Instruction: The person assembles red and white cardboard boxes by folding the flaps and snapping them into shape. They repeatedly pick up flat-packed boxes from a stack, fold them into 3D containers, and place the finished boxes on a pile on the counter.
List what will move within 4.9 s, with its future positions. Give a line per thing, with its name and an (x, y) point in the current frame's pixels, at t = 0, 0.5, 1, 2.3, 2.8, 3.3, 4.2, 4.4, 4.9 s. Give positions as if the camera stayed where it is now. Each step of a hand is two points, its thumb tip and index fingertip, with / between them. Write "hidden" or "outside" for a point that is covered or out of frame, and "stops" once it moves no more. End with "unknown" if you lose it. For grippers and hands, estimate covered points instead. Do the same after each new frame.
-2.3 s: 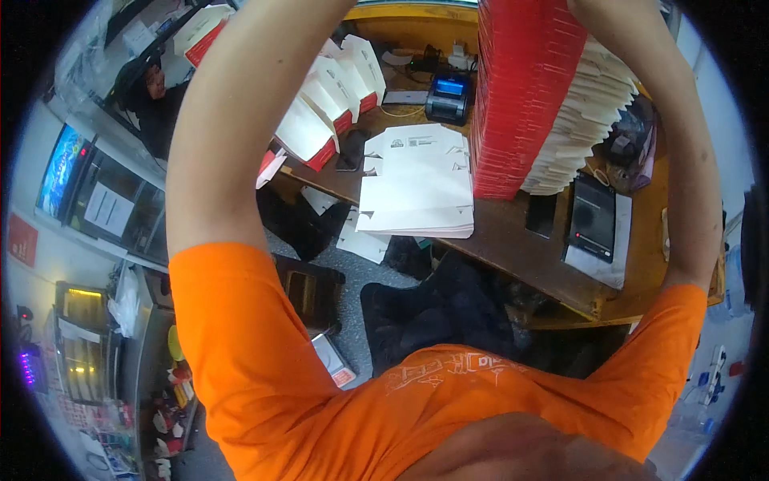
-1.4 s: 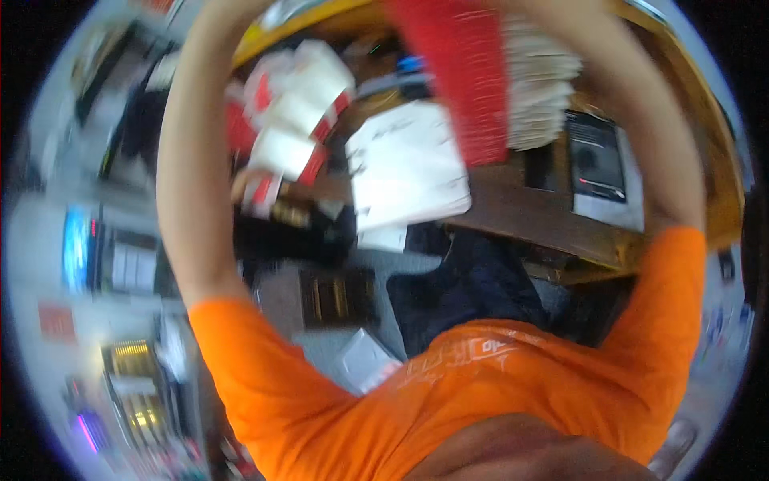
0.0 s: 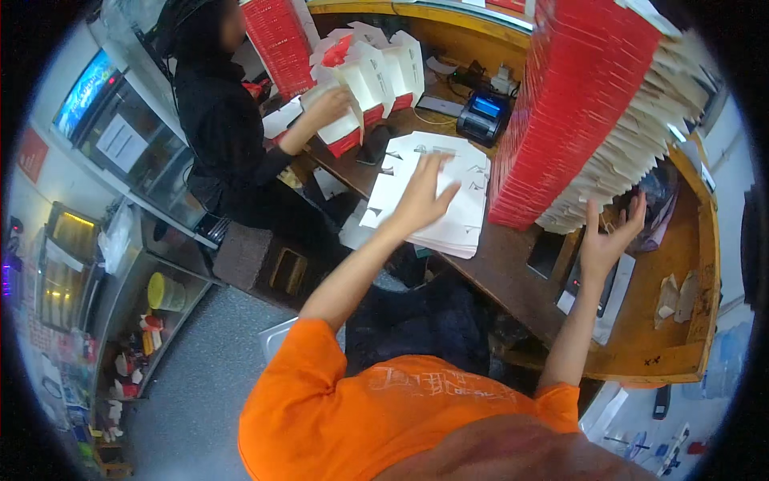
red and white cardboard box: (435, 192) (430, 188) (434, 190) (370, 294) (370, 324) (373, 316) (372, 313) (390, 306) (376, 303)
left hand: (458, 186)/(453, 158) (427, 245)/(434, 219) (427, 209)/(431, 206) (362, 324)/(358, 310) (385, 296)/(394, 307) (396, 307)/(402, 307) (381, 311)/(379, 313) (392, 307)/(391, 308) (399, 303)/(395, 289)
right hand: (595, 201)/(639, 195) (492, 261)/(496, 255) (489, 257)/(494, 251) (384, 319)/(385, 303) (406, 322)/(398, 309) (406, 314)/(413, 315) (404, 296)/(406, 292) (404, 302)/(408, 296) (407, 306)/(405, 304)

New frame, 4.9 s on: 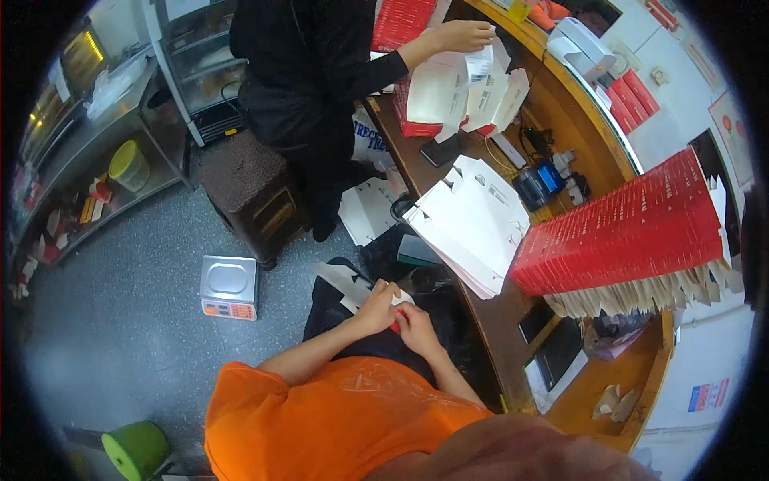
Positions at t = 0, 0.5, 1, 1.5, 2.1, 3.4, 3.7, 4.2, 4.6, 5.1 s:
red and white cardboard box: (370, 296) (391, 295) (388, 304) (405, 305) (388, 308) (385, 305) (378, 310) (385, 306) (376, 318) (370, 323)
left hand: (394, 306)/(397, 292) (404, 328)/(396, 292) (395, 333)/(387, 306) (400, 348)/(408, 323) (381, 344)/(385, 309) (369, 314)/(358, 324) (375, 308)/(376, 320) (364, 289)/(368, 295) (357, 294)/(348, 282) (346, 297)/(346, 289)
right hand: (401, 314)/(399, 310) (401, 301)/(397, 293) (492, 173)/(499, 153) (426, 288)/(414, 295) (386, 311)/(385, 307) (389, 312)/(387, 300) (383, 312)/(381, 306) (417, 314)/(402, 300) (398, 306)/(397, 294) (398, 292)/(397, 283)

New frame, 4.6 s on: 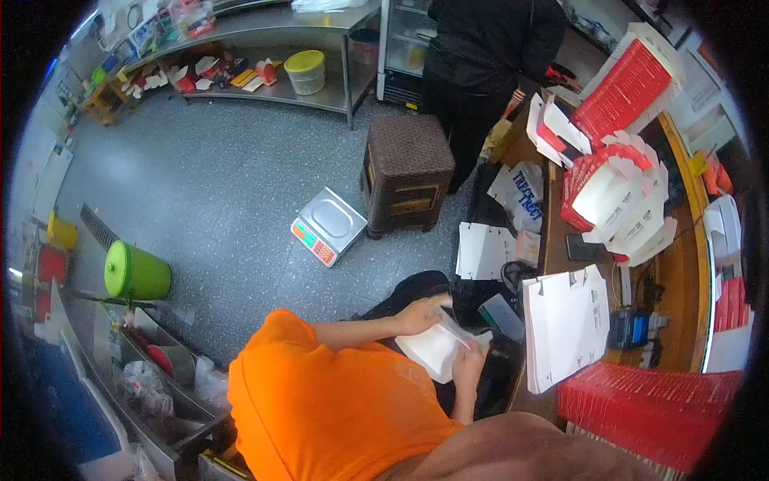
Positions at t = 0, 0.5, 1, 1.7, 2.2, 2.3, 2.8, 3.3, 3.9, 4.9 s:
red and white cardboard box: (440, 344) (432, 343) (428, 350) (444, 342) (464, 342) (464, 351) (452, 356) (512, 304) hidden hidden
left hand: (443, 315)/(442, 300) (432, 309)/(436, 303) (434, 312)/(438, 314) (440, 304)/(437, 309) (424, 289)/(430, 311) (424, 289)/(427, 310) (440, 303)/(436, 320) (483, 265)/(497, 256) unknown
right hand: (462, 347)/(469, 338) (472, 337)/(475, 329) (463, 346)/(462, 339) (467, 360)/(460, 358) (488, 364)/(488, 355) (482, 370)/(485, 360) (475, 372)/(481, 367) (496, 362)/(564, 340) unknown

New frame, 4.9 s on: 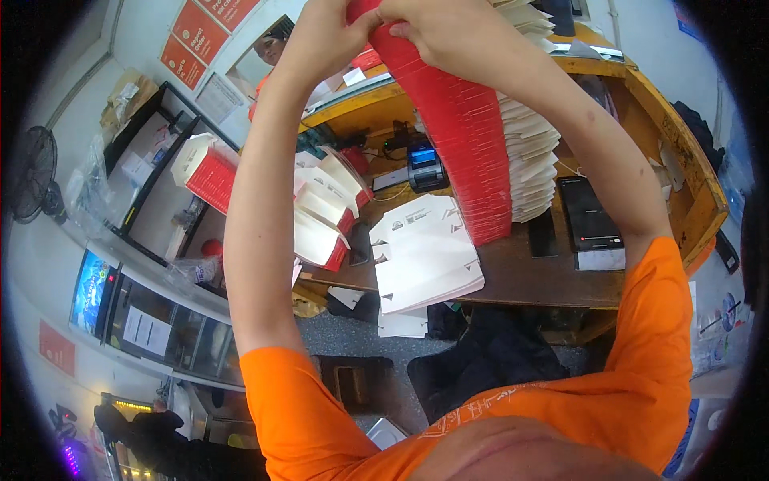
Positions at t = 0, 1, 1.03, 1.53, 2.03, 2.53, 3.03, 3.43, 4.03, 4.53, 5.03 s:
red and white cardboard box: (379, 18) outside stops
red and white cardboard box: (424, 253) (422, 254) (422, 254) (407, 270) (437, 400) (436, 383) (437, 382) (438, 370) (445, 370) (458, 365) (452, 351)
left hand: (384, 11)/outside (420, 296)/(423, 277) (419, 288)/(421, 274) (402, 335)/(405, 327) (438, 369)/(452, 385) (453, 365)/(458, 362) (460, 357)/(466, 356) (463, 371)/(466, 356) (448, 364)/(449, 368) (451, 354)/(439, 348) (468, 364)/(435, 348)
right hand: (415, 24)/(403, 21) (481, 349)/(478, 343) (480, 348)/(478, 342) (448, 354)/(449, 317) (463, 379)/(452, 383) (480, 344)/(472, 336) (468, 355)/(473, 351) (464, 332)/(466, 339) (452, 356)/(452, 353) (453, 355)/(451, 351) (453, 340)/(451, 339)

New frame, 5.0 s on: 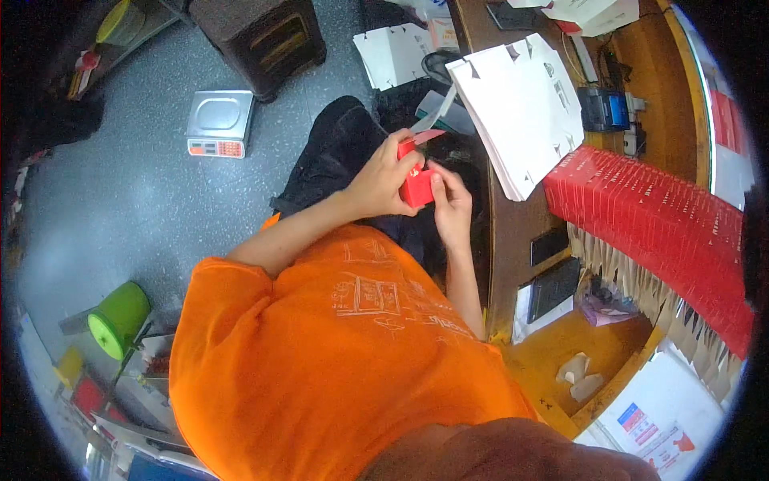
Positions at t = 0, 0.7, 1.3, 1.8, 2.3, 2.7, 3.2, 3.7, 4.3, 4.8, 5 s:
red and white cardboard box: (416, 171) (399, 179) (387, 150) (383, 170) (370, 160) (370, 170) (363, 166) (710, 165) hidden hidden hidden
left hand: (416, 207)/(425, 159) (379, 219)/(400, 178) (355, 179)/(348, 119) (372, 173)/(360, 179) (367, 158)/(363, 162) (364, 137)/(369, 139) (352, 130)/(349, 118) unknown
right hand: (438, 175)/(432, 166) (416, 175)/(413, 176) (426, 176)/(427, 172) (389, 187)/(387, 171) (362, 177)/(366, 159) (402, 192)/(387, 178) (395, 164)/(408, 147) (632, 235)/(731, 291) unknown

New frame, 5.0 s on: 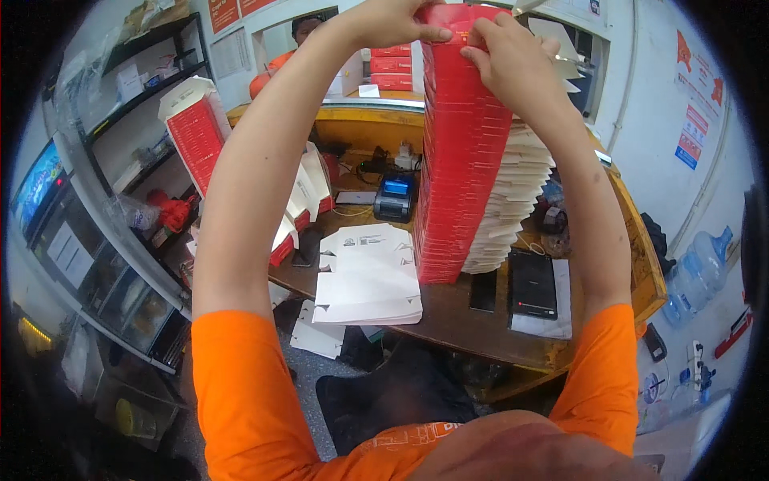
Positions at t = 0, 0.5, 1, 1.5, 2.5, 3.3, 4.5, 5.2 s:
red and white cardboard box: (463, 22) (464, 66) (476, 49) hidden hidden hidden (509, 75) (509, 75)
tall stack of nested red boxes: (469, 156) (469, 156) (469, 156) (474, 162) (439, 184) (465, 183) (506, 174) (506, 174)
left hand: (451, 36)/(435, 16) (451, 38)/(442, 16) (462, 49)/(495, 42) (482, 184)/(417, 138) (460, 255)/(416, 224) (444, 277)/(429, 235) (370, 324)/(377, 293) (517, 87)/(522, 72)
right hand: (472, 51)/(480, 34) (476, 48)/(479, 51) (514, 68)/(504, 60) (437, 29)/(469, 32) (404, 73)/(422, 76) (411, 297)/(406, 289) (433, 326)/(432, 325) (433, 327)/(432, 324)

